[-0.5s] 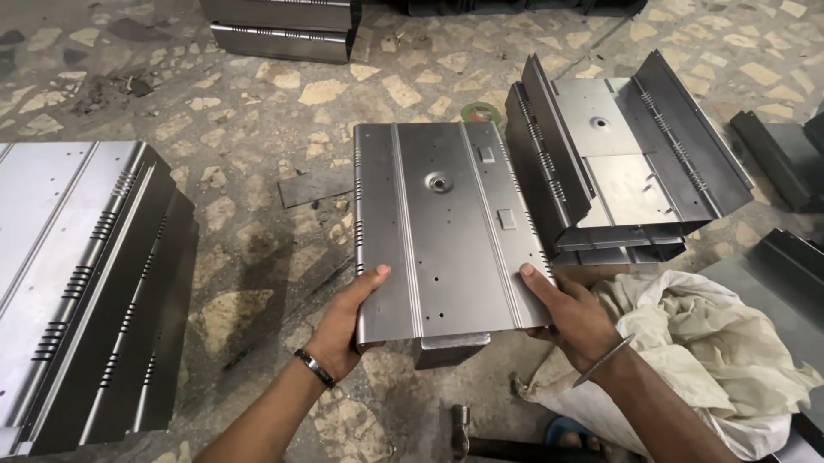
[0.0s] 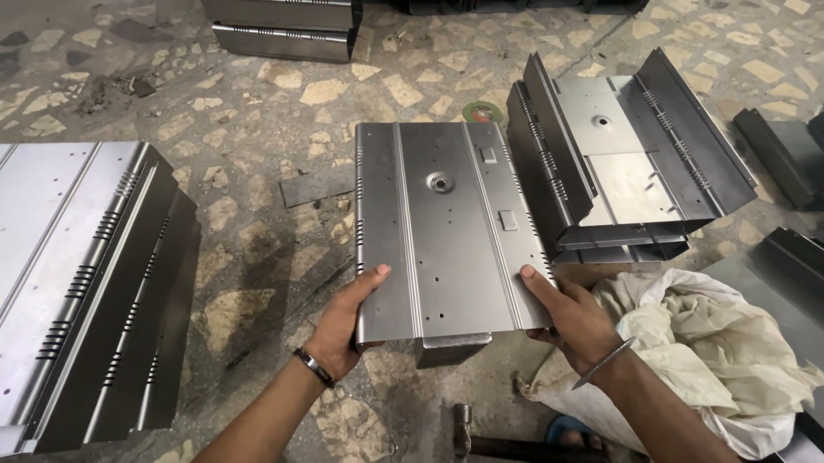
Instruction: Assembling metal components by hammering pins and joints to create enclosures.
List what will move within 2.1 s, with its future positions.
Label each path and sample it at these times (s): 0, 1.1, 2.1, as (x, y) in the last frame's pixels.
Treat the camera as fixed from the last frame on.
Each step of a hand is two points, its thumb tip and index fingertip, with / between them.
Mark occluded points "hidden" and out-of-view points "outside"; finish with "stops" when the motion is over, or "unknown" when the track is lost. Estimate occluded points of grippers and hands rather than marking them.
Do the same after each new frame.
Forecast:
hammer with dark handle: (503, 448) (503, 448) (487, 424)
left hand: (379, 268)/(396, 278) (386, 266)/(397, 281) (400, 268)/(385, 284)
right hand: (528, 272)/(524, 287) (530, 273)/(526, 282) outside/(523, 440)

